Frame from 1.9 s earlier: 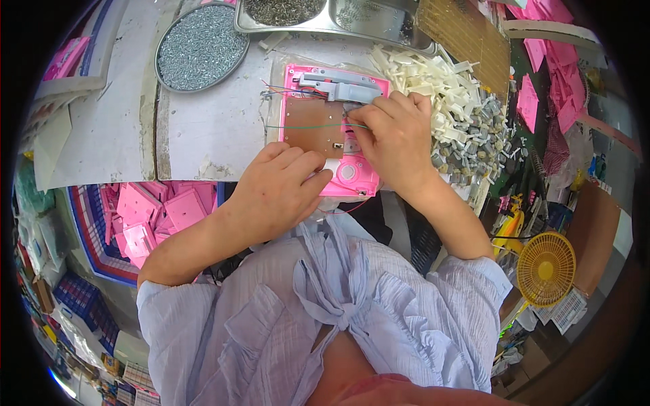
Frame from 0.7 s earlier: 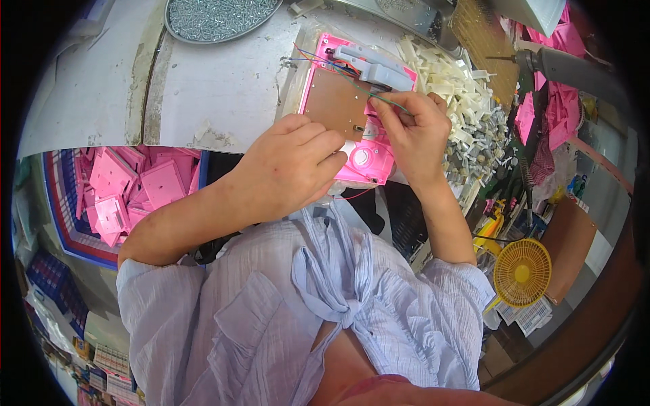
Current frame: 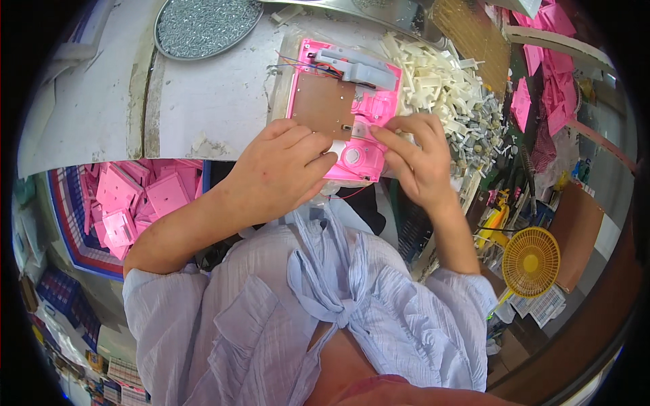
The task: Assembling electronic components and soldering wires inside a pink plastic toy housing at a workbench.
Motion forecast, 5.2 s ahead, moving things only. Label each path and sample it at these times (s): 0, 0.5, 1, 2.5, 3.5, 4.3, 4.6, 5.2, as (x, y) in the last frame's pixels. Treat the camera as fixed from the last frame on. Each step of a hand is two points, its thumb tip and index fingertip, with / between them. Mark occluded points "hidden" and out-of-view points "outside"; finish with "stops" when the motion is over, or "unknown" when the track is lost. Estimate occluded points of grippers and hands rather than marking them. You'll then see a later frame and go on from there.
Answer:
thin green wire: hidden hidden (239, 171) (321, 155) (322, 150) (348, 148) stops
left hand: (316, 182)/(333, 159) (344, 179)/(358, 163) (268, 174)/(259, 172) (286, 188)/(284, 178) (278, 182)/(284, 169) (301, 144)/(304, 130) outside outside
right hand: (381, 151)/(376, 128) (394, 241)/(378, 218) (311, 178)/(307, 150) unknown

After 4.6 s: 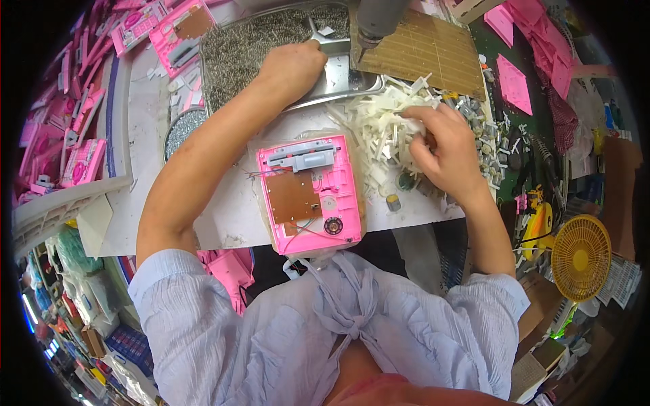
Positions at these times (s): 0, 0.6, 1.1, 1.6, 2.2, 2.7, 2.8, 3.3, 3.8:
white plastic lever piece: hidden hidden hidden (425, 178) (339, 233) (387, 237) (391, 229) (346, 203) (338, 204)
small metal coil spring: hidden (312, 52) hidden hidden (323, 223) (365, 237) (369, 227) (329, 199) hidden
left hand: (322, 66)/(316, 60) (304, 57)/(307, 47) (313, 71)/(299, 71) (305, 160)/(305, 148) (318, 232)/(317, 224) (338, 202)/(339, 190) (339, 199)/(339, 189) (304, 202)/(304, 200) (322, 220)/(322, 213)
right hand: (417, 138)/(411, 115) (315, 48)/(327, 68) (342, 54)/(342, 37) (394, 168)/(391, 154) (350, 246)/(337, 225) (391, 250)/(384, 223) (393, 241)/(389, 216) (362, 212)/(356, 199) (353, 207)/(345, 195)

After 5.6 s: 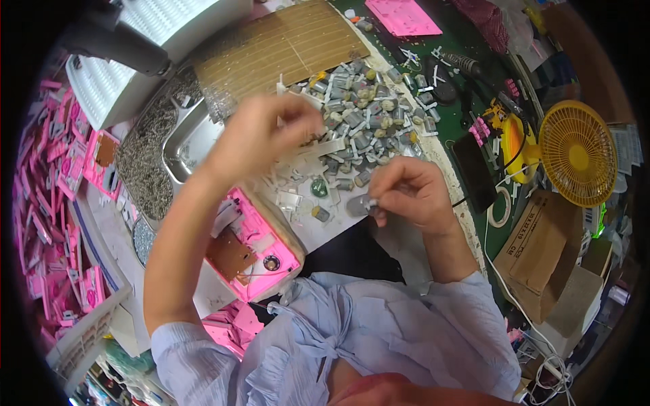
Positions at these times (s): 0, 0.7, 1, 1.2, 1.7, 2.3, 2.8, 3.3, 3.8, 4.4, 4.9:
small gray motor with white crossbar: (360, 206) (382, 180) (399, 166) (389, 167) (324, 193) (328, 184) (285, 244) (281, 258) (276, 267) (271, 263) (348, 176)
left hand: (322, 144)/(316, 137) (343, 57)/(341, 50) (347, 52)/(339, 49) (344, 50)/(336, 48) (331, 75)/(328, 63) (257, 274)/(253, 268) (284, 267)/(271, 257) (280, 272)/(264, 262) (272, 275)/(258, 270) (269, 270)/(258, 268) (239, 257)/(232, 255)
right hand: (371, 207)/(369, 201) (399, 202)/(403, 190) (409, 190)/(416, 176) (395, 190)/(398, 176) (339, 198)/(317, 181) (341, 187)/(317, 174) (296, 259)/(274, 227) (289, 267)/(264, 234) (285, 275)/(265, 258) (287, 263)/(269, 260) (353, 191)/(343, 157)

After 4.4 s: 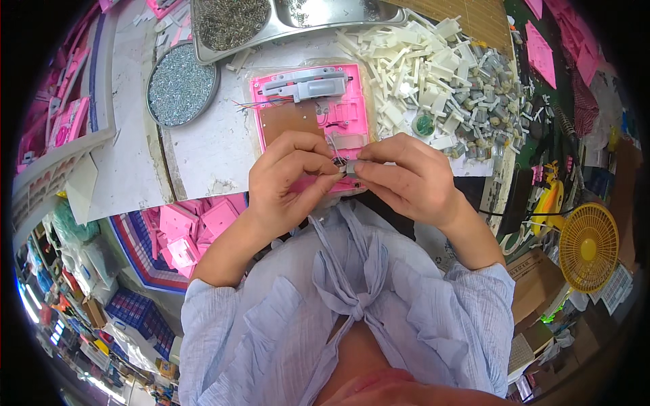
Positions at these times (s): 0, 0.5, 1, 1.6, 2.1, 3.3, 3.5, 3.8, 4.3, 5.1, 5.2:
small gray motor with white crossbar: (352, 168) (489, 138) (486, 173) (476, 159) (481, 160) (428, 124) (430, 125) (370, 161) (366, 161) (346, 176) (345, 176)
left hand: (334, 175)/(329, 166) (311, 141)/(311, 133) (441, 27)/(438, 20) (492, 43)/(495, 41) (490, 43)/(490, 39) (384, 102)/(395, 92) (331, 162)/(339, 152) (348, 179)/(343, 154) (350, 182)/(342, 159) (338, 182)/(331, 171) (333, 180)/(326, 172)
right hand: (364, 177)/(362, 164) (489, 153)/(493, 121) (482, 187)/(491, 157) (471, 172)/(472, 141) (476, 174)/(478, 140) (435, 133)/(426, 111) (436, 136)/(427, 107) (379, 179)/(365, 139) (368, 180)/(359, 139) (356, 191)/(355, 176) (356, 190)/(353, 176)

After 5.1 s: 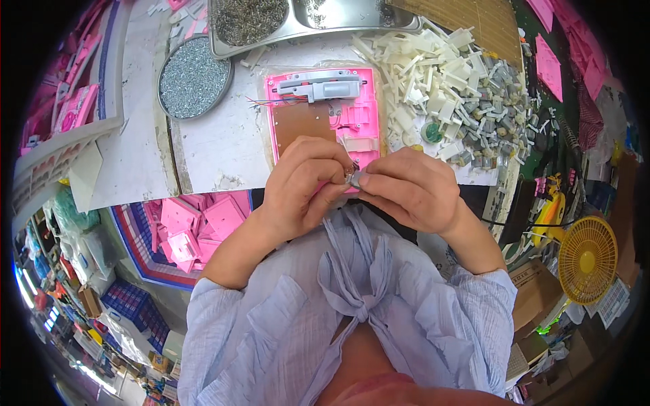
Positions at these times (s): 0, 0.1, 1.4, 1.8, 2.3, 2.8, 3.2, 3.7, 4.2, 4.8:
small gray motor with white crossbar: (355, 179) (354, 179) (363, 114) hidden hidden hidden (361, 114) stops
black soldering iron: hidden hidden hidden hidden hidden hidden hidden hidden (574, 160) (471, 182)
thin blue wire: hidden hidden (306, 117) (295, 126) (279, 112) (297, 106) hidden hidden hidden hidden
left hand: (346, 183)/(342, 172) (342, 182)/(336, 173) (295, 150)/(296, 137) (273, 153)/(289, 134) (269, 147)/(251, 130) (281, 115)/(278, 108) (331, 120)/(329, 111) (344, 121)/(346, 111) (345, 130)/(352, 122) (351, 130)/(348, 124)
right hand: (364, 193)/(365, 178) (365, 192)/(364, 179) (371, 121)/(370, 103) (314, 117)/(296, 111) (341, 116)/(337, 109) (336, 135)/(330, 123) (324, 184)/(322, 172) (552, 185)/(548, 178) (579, 184)/(574, 178) (458, 188)/(478, 178)

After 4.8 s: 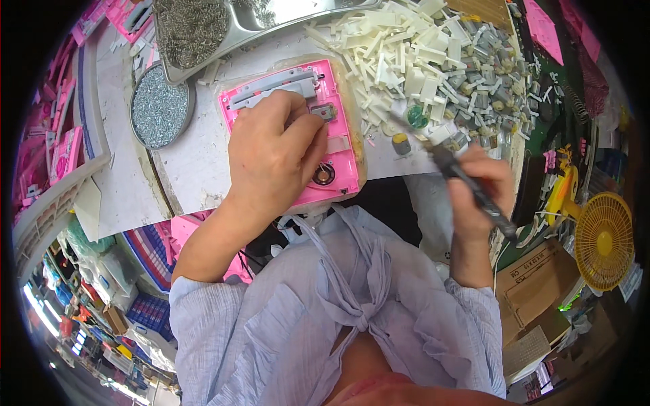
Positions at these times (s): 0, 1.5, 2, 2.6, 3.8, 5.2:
black soldering iron: (459, 177) (422, 174) (426, 172) (429, 175) (376, 129) (425, 175)
left hand: (319, 131)/(313, 126) (322, 132)/(315, 123) (319, 133)/(315, 122) (317, 132)/(316, 122) (296, 130)/(299, 114) unknown
right hand: (450, 180)/(472, 167) (404, 176)/(420, 160) (408, 178)/(425, 159) (411, 179)/(427, 162) (347, 134)/(346, 88) (406, 179)/(414, 154)

